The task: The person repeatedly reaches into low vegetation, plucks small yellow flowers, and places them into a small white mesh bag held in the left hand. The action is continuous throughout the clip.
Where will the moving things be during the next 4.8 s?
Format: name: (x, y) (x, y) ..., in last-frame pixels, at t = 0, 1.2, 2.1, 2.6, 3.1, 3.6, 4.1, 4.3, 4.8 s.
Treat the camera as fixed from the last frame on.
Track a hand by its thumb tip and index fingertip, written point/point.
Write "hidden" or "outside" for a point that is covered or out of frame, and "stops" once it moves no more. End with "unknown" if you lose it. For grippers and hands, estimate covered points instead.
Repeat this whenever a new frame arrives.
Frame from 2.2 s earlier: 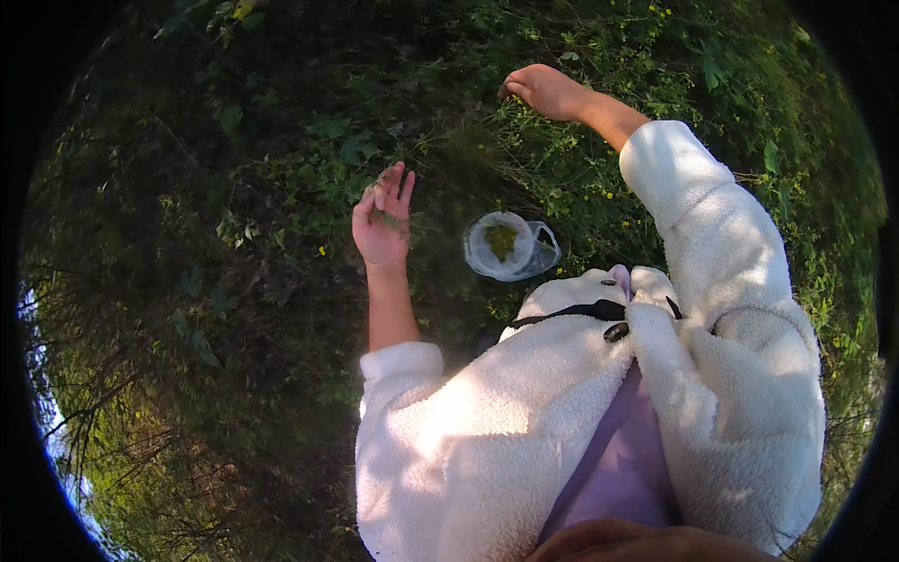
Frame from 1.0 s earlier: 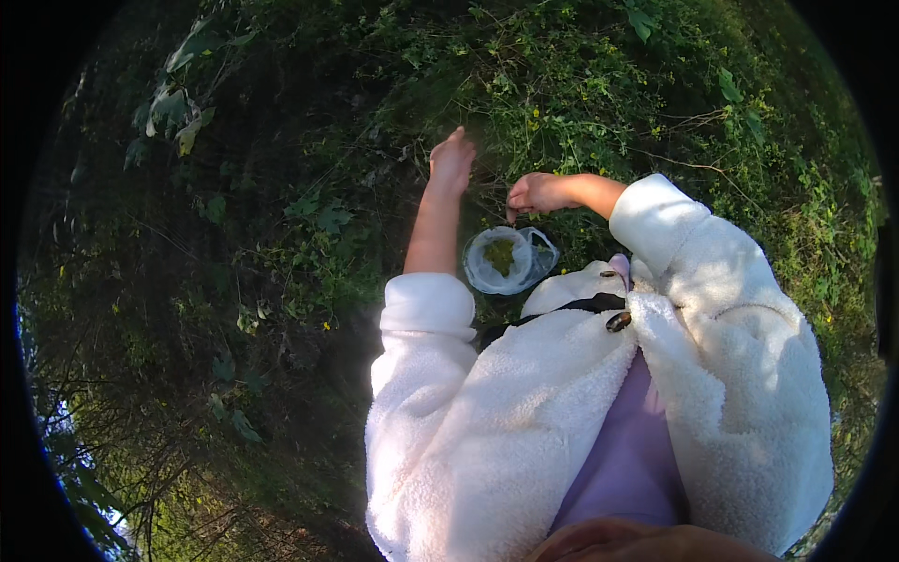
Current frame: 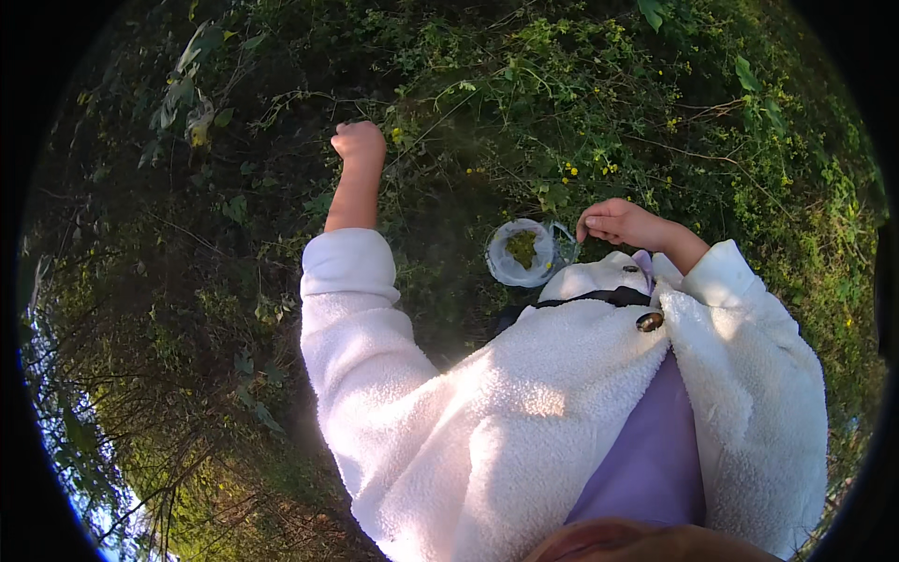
leafy stem with yellow flowers: (393, 124) (412, 161) (369, 224) (376, 227) (404, 207) (399, 197) (414, 251) (442, 225) (459, 198)
handful of small yellow flower buds: hidden (629, 307) (554, 289) (524, 252) hidden hidden hidden hidden hidden
left hand: (373, 135)/(370, 136) (394, 162)/(398, 169) (362, 221)/(370, 218) (369, 221)/(375, 220) (406, 225)/(407, 220) (386, 211)/(394, 202) (402, 240)/(421, 232) (417, 206)/(443, 207) (441, 195)/(451, 195)
right hand: (587, 223)/(582, 242) (627, 295)/(614, 297) (547, 275)/(540, 285) (518, 252)/(529, 244) (432, 218)/(424, 206) (430, 209)/(433, 202) (427, 277)/(424, 286) (438, 297)/(438, 304) (476, 207)/(480, 208)

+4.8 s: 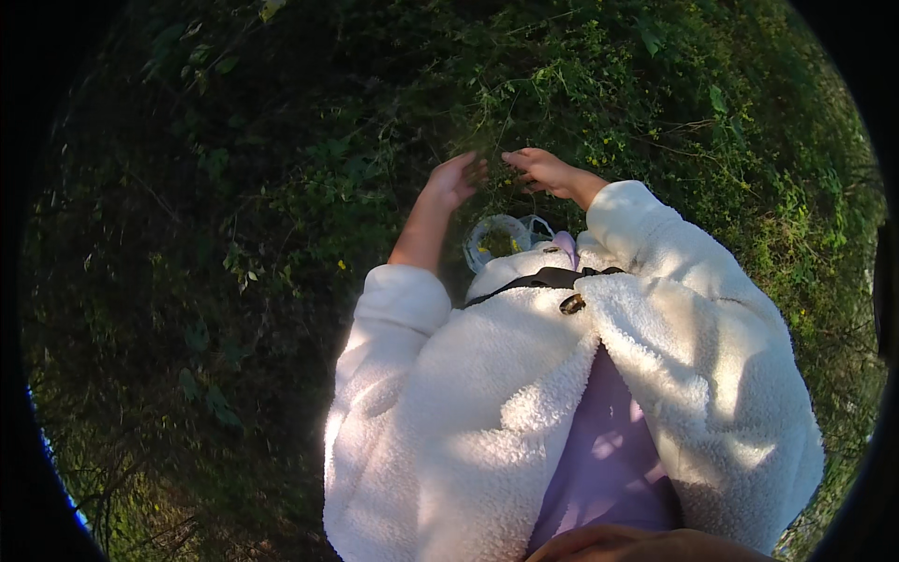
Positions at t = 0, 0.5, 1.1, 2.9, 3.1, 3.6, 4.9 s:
leafy stem with yellow flowers: (486, 157) (448, 171) (467, 175) (505, 177) (509, 181) (504, 181) (476, 163)
left hand: (470, 152)/(477, 155) (430, 167)/(438, 172) (449, 160)/(459, 158) (492, 164)/(493, 170) (498, 166)/(499, 173) (494, 168)/(499, 171) (468, 165)/(465, 169)
right hand: (508, 163)/(506, 168) (550, 115)/(546, 112) (505, 164)/(499, 179) (526, 187)/(517, 199) (526, 193)/(513, 202) (523, 188)/(507, 202) (539, 214)/(529, 219)

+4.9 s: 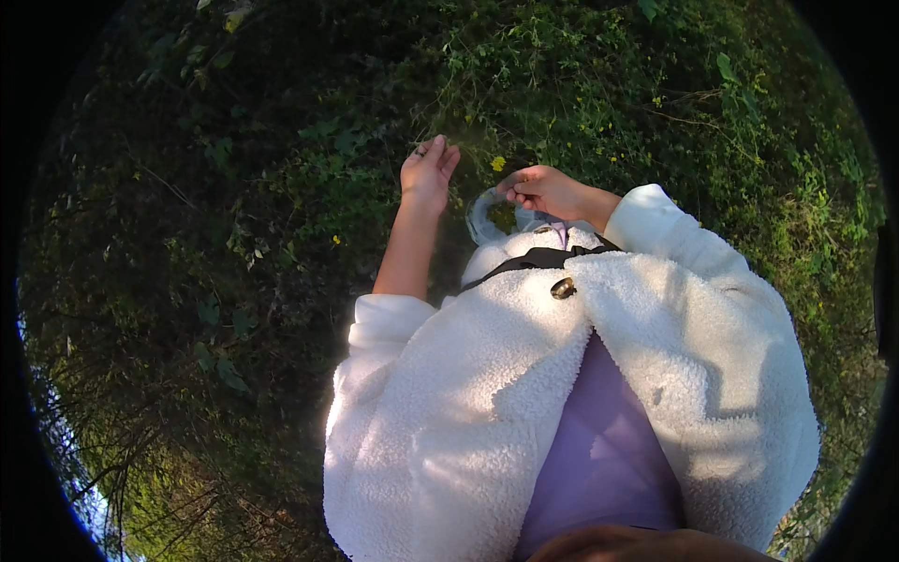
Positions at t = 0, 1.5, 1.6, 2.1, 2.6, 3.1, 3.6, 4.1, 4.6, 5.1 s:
leafy stem with yellow flowers: (447, 138) (381, 128) (380, 125) (409, 124) (447, 146) (419, 145) (427, 146) (454, 144) (434, 119) (421, 120)
left hand: (438, 140)/(436, 144) (387, 110)/(384, 110) (387, 105)/(385, 104) (404, 102)/(412, 107) (438, 132)/(446, 140) (412, 131)/(421, 134) (418, 139)/(426, 140) (454, 134)/(459, 157) (430, 121)/(435, 125) (416, 121)/(424, 119)
right hand: (512, 185)/(503, 190) (492, 173)/(487, 180) (477, 162)/(471, 167) (417, 153)/(425, 164) (465, 176)/(470, 194) (502, 166)/(503, 178) (457, 136)/(455, 150) (460, 154)/(462, 170) (486, 175)/(488, 188) (470, 155)/(463, 160)

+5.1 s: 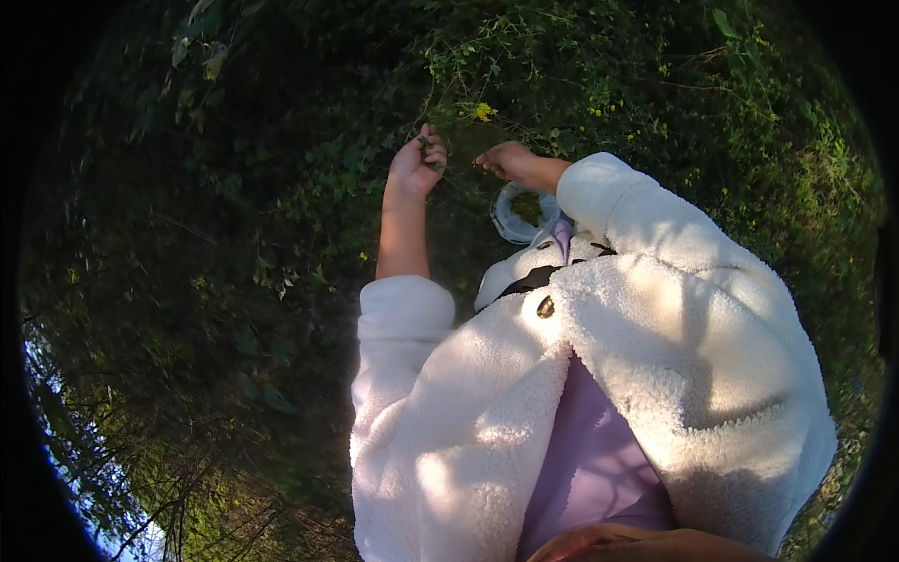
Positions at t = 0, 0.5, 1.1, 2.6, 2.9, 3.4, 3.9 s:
leafy stem with yellow flowers: (427, 129) (437, 122) (458, 143) (433, 143) (459, 141) (412, 149) (435, 146)
left hand: (422, 131)/(429, 128) (427, 126)/(436, 128) (453, 149)/(460, 161) (429, 133)/(433, 135) (459, 134)/(464, 144) (410, 133)/(414, 131) (430, 133)/(434, 136)
right hand: (483, 156)/(477, 162) (462, 134)/(457, 150) (474, 151)/(478, 165) (473, 141)/(483, 135) (469, 155)/(476, 157) (513, 144)/(517, 161) (458, 134)/(464, 159)

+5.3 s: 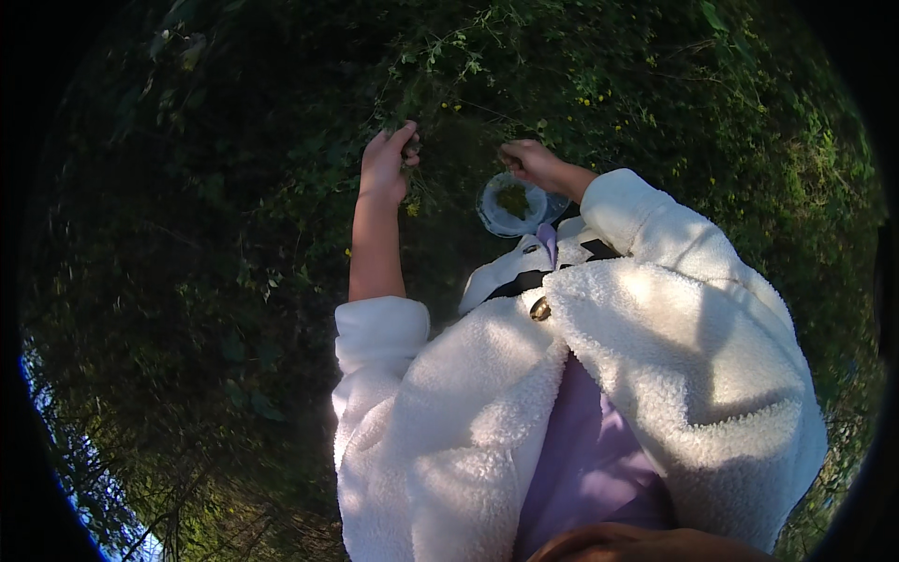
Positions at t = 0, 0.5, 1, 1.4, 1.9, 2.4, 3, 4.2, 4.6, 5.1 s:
leafy stem with yellow flowers: (410, 138) (450, 137) (492, 117) (481, 121) (457, 118) (473, 120) (492, 129) (466, 116) (447, 114) (447, 115)
handful of small yellow flower buds: hidden hidden hidden (526, 155) (534, 180) (504, 142) (526, 173) (514, 161) (525, 178) (508, 162)
left hand: (410, 129)/(408, 126) (443, 177)/(452, 156) (487, 113)/(503, 112) (496, 116)/(499, 115) (466, 113)/(471, 112) (474, 120)/(470, 118) (484, 132)/(498, 129) (450, 118)/(455, 114) (431, 117)/(436, 114) (427, 118)/(432, 113)
right hand: (502, 145)/(501, 159) (495, 141)/(497, 158) (508, 158)/(507, 171) (520, 136)/(511, 151) (520, 163)/(520, 176) (503, 96)/(481, 133) (508, 155)/(513, 174) (503, 138)/(500, 157) (513, 158)/(514, 175) (507, 140)/(500, 156)

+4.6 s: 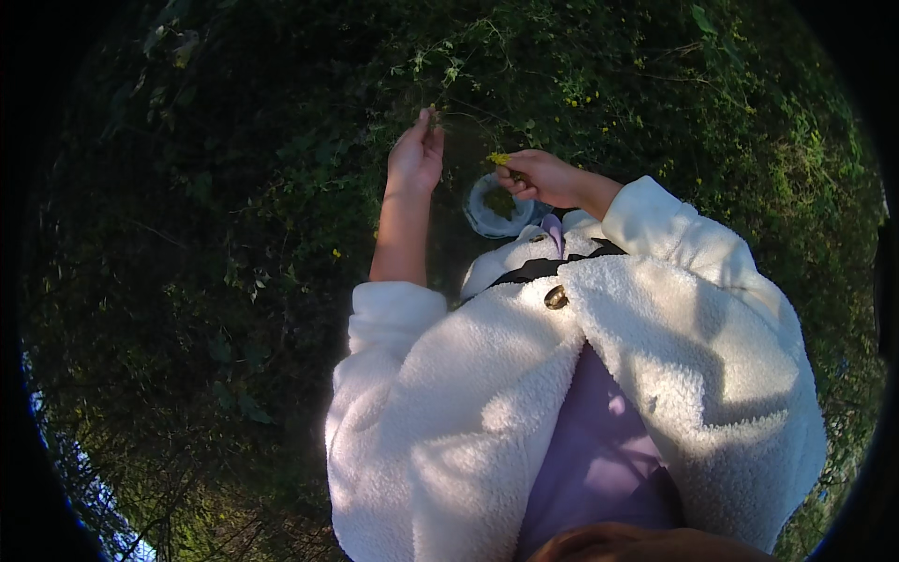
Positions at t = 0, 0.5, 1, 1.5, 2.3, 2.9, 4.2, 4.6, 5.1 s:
leafy stem with yellow flowers: (437, 112) (438, 114) (421, 91) (461, 89) (464, 142) (462, 141) (434, 141) (420, 145) (434, 143)
handful of small yellow flower buds: (514, 176) (498, 160) (486, 161) hidden hidden hidden hidden hidden hidden
left hand: (421, 115)/(426, 113) (417, 116)/(423, 111) (408, 92)/(415, 87) (443, 94)/(450, 90) (452, 149)/(460, 153) (468, 138)/(464, 146) (444, 138)/(441, 143) (430, 140)/(428, 145) (452, 148)/(447, 153)
right hand: (502, 156)/(504, 173) (497, 138)/(490, 153) (474, 150)/(468, 159) (416, 154)/(421, 166) (471, 137)/(479, 155) (483, 163)/(488, 182) (473, 168)/(478, 185) (493, 185)/(502, 200) (463, 158)/(471, 175)

